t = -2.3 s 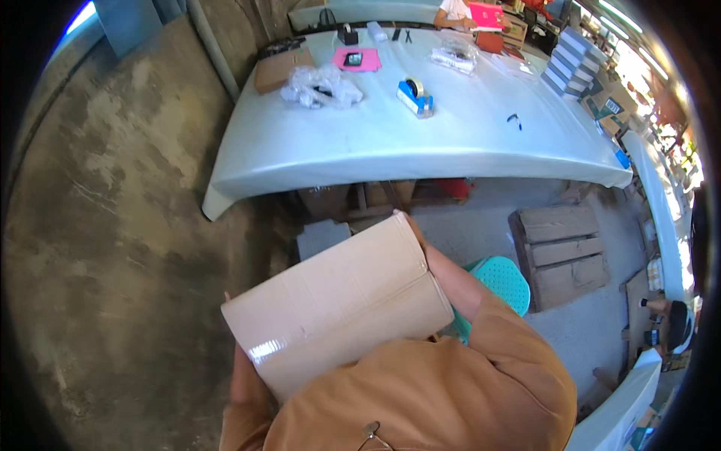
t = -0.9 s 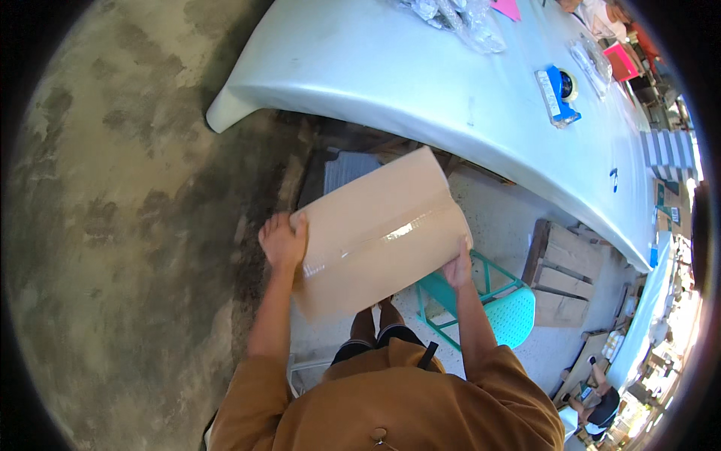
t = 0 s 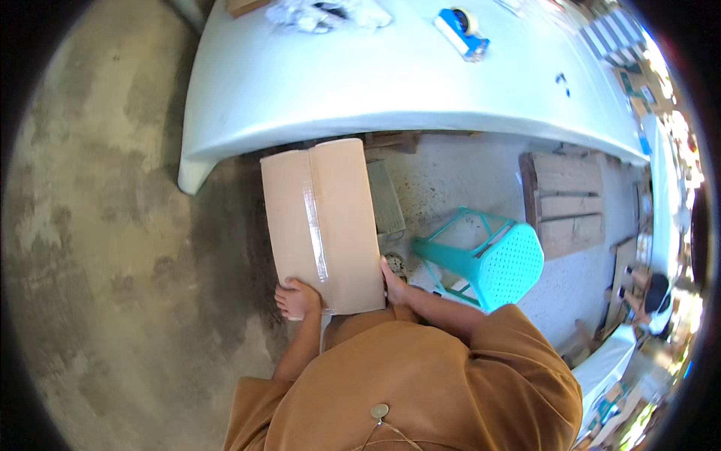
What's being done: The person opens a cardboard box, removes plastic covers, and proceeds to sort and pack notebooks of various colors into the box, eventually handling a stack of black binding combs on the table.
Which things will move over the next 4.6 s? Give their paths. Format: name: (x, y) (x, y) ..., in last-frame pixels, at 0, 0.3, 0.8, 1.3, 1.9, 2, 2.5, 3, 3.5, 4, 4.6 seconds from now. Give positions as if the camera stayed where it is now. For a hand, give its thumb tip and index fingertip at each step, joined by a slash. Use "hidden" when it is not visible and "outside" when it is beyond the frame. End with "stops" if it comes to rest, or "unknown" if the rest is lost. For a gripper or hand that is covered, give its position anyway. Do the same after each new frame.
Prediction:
cardboard box: (322, 225) (328, 223) (331, 222) (325, 220) (344, 211) (382, 205) (380, 121) (380, 121) (380, 121) (380, 121) (324, 231)
teal plastic stool: (487, 259) (487, 259) (487, 259) (487, 259) (526, 254) (526, 248) (548, 204) (502, 249) stops
blue tape dispenser: (462, 33) (462, 33) (462, 33) (462, 33) (462, 33) (462, 33) (461, 34) (408, 1) stops
blue-handled cutting pliers: (562, 83) (562, 83) (562, 83) (562, 83) (562, 83) (562, 83) (562, 83) (558, 85) (457, 73) (362, 311) (355, 308)
left hand: (287, 279)/(278, 288) (290, 276)/(276, 282) (284, 266)/(273, 273) (276, 269)/(264, 275) (369, 216)/(337, 215) (410, 187)/(385, 170) (479, 58)/(447, 37) (405, 22)/(386, 15) (462, 76)/(461, 76) (357, 299)/(359, 312) (351, 300)/(358, 320)
right hand: (374, 261)/(366, 267) (394, 268)/(368, 283) (403, 278)/(398, 275) (476, 295)/(480, 295) (522, 277)/(512, 273) (520, 272)/(510, 268) (525, 181)/(527, 189) (559, 97)/(565, 95) (471, 88)/(462, 79) (381, 153)/(367, 151) (367, 174)/(368, 187)

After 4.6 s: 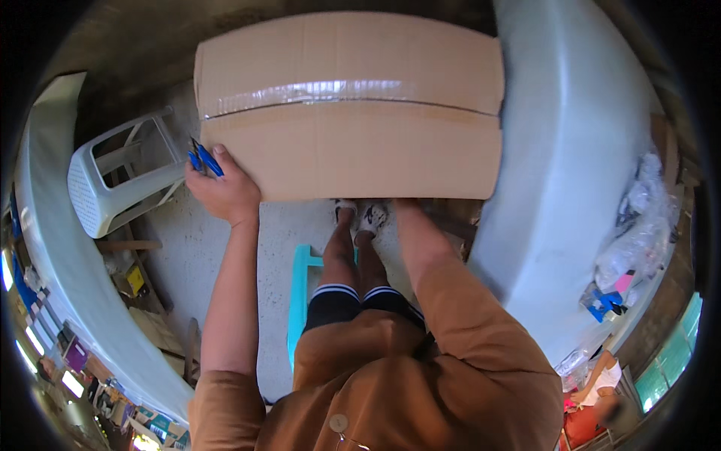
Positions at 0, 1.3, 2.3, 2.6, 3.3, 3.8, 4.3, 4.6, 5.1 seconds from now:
cardboard box: (349, 107) (365, 221) (326, 232) (314, 219) (335, 207) (350, 214) (352, 192) (370, 195) (373, 192)
blue-handled cutting pliers: (203, 158) (232, 236) (238, 220) (234, 220) (223, 236) (234, 206) (228, 83) (242, 120) (228, 205)
left hand: (222, 145)/(193, 157) (250, 228)/(221, 230) (248, 226)/(229, 210) (237, 232)/(234, 206) (227, 243)/(222, 214) (246, 212)/(241, 191) (245, 84)/(233, 71) (266, 117)/(256, 105) (260, 201)/(252, 180)
right hand: (410, 165)/(392, 162) (345, 270)/(340, 272) (249, 172)/(246, 167) (263, 171)/(268, 169) (253, 180)/(251, 183) (312, 202)/(293, 155) (478, 92)/(490, 69) (461, 101)/(492, 103) (454, 87)/(479, 78)

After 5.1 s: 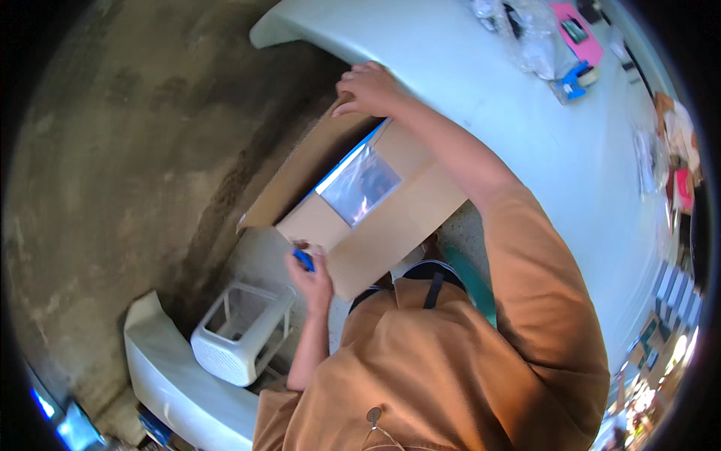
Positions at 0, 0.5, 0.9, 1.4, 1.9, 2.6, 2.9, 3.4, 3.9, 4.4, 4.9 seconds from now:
cardboard box: (355, 194) (365, 204) (365, 204) (383, 199) (383, 222) (353, 238) (376, 226) (382, 225) (360, 234) (355, 245) (336, 263)
blue-handled cutting pliers: (303, 258) (302, 272) hidden hidden hidden (223, 273) (412, 175) (381, 207) (358, 230) (352, 270) (282, 307)
left hand: (317, 246)/(307, 241) (295, 260)/(300, 260) (338, 235)/(348, 234) (335, 238)/(344, 238) (326, 248)/(335, 247) (232, 276)/(227, 265) (420, 182)/(415, 165) (415, 175)/(403, 163) (361, 239)/(348, 227) (342, 279)/(339, 269) (293, 312)/(278, 309)
right hand: (339, 116)/(345, 96) (466, 132)/(487, 97) (482, 124)/(505, 98) (475, 123)/(504, 99) (473, 122)/(501, 98) (363, 231)/(365, 195) (349, 263)/(357, 241) (356, 282)/(353, 269) (396, 310)/(395, 308) (410, 291)/(398, 290) (406, 287)/(390, 289)

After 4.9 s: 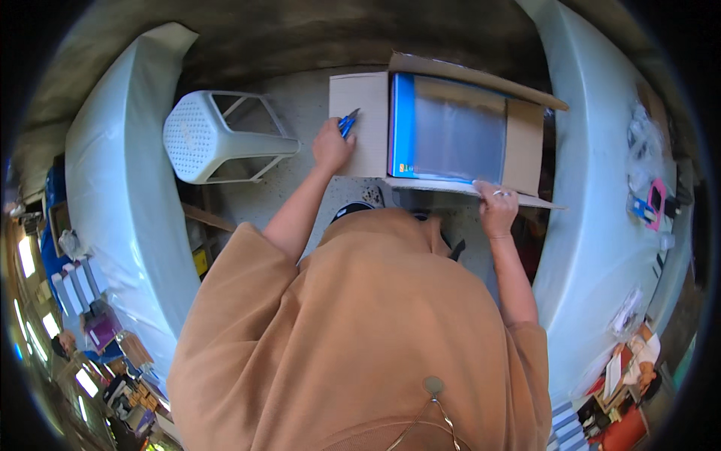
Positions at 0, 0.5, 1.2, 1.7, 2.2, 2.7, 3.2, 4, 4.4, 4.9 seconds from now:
cardboard box: (442, 133) (446, 136) (461, 137) (449, 139) (439, 145) (432, 137) (423, 143) (445, 133) (453, 138) (453, 138)
blue-handled cutting pliers: (347, 123) (381, 140) (384, 161) (372, 163) (370, 169) (381, 163) (371, 162) (402, 147) (579, 148) (619, 192)
clear plastic covers: (456, 130) (456, 130) (456, 130) (456, 130) (456, 130) (457, 133) (519, 119) (606, 102) stops
left hand: (352, 136)/(339, 122) (399, 165)/(370, 133) (389, 184)/(378, 146) (377, 189)/(365, 152) (381, 195)/(363, 158) (384, 188)/(373, 150) (367, 163)/(360, 148) (408, 159)/(392, 136) (565, 184)/(568, 147) (444, 162)/(430, 138)
right hand: (485, 195)/(477, 185) (448, 224)/(446, 192) (556, 173)/(566, 157) (533, 153)/(547, 139) (531, 154)/(533, 151) (486, 120)/(485, 91) (538, 114)/(532, 103) (585, 131)/(596, 126) (580, 149)/(573, 143) (596, 172)/(606, 163)

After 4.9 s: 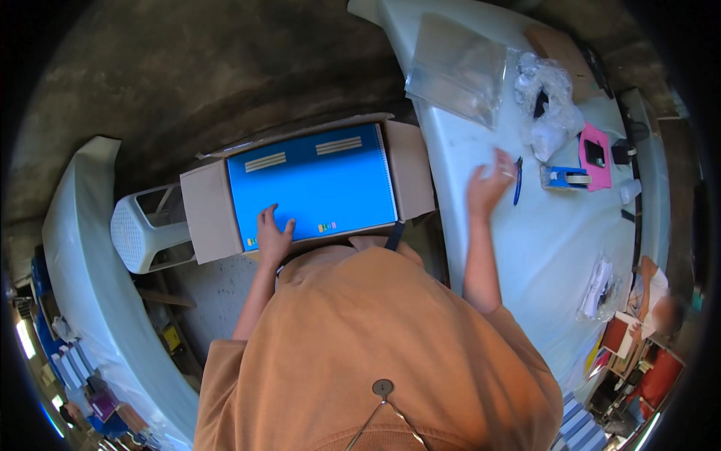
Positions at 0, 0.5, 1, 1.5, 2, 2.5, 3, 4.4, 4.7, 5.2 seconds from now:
stack of blue spiral notebooks: (349, 178) (348, 177) (349, 183) (353, 183) (340, 182) (350, 178) (558, 241) (568, 228) stops
right hand: (477, 166)/(489, 150) (365, 178)/(392, 170) (363, 175)/(376, 176) (359, 180)/(373, 170) (345, 190)/(377, 168) (359, 183)/(379, 173) (571, 279)/(567, 261) (309, 204)/(316, 196) (292, 209)/(309, 197) (290, 208)/(309, 199)

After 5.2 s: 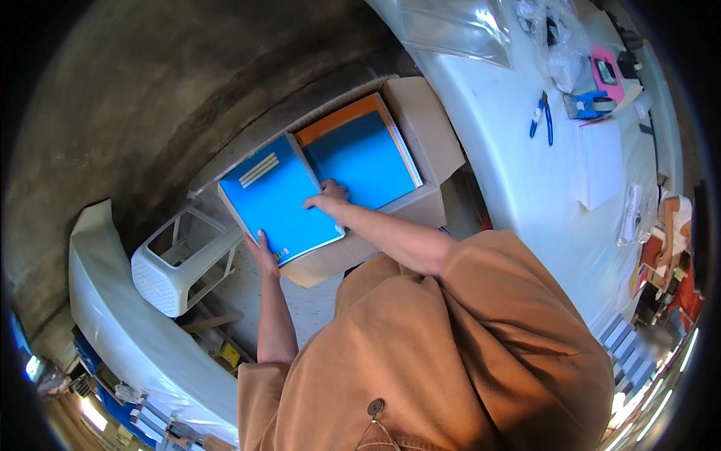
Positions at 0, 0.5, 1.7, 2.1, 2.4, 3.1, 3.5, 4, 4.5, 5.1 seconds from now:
blue-handled cutting pliers: (542, 117) (542, 117) (542, 117) (542, 117) (542, 117) (629, 177) (628, 176) (628, 176) (628, 176) hidden
stack of blue spiral notebooks: (282, 201) (310, 205) (657, 182) (618, 171) stops
blue folded sheet: (360, 161) (360, 161) (360, 161) (360, 161) (360, 161) (360, 161) (360, 161) (344, 172) (370, 160) (650, 135)
left hand: (258, 229)/(246, 229) (250, 234)/(268, 217) (644, 173)/(635, 155) (606, 180)/(585, 154) (569, 139)/(562, 120) (615, 162)/(618, 154) (365, 167)/(344, 151) (328, 171)/(308, 138) (347, 149)/(339, 135) (621, 90)/(620, 65)
right hand: (307, 206)/(323, 187) (354, 224)/(336, 181) (585, 201)/(589, 186) (607, 229)/(618, 227) (608, 178)/(616, 163) (621, 198)/(644, 203) (564, 198)/(576, 179) (455, 186)/(445, 155) (466, 196)/(471, 167) (667, 168)/(664, 161)

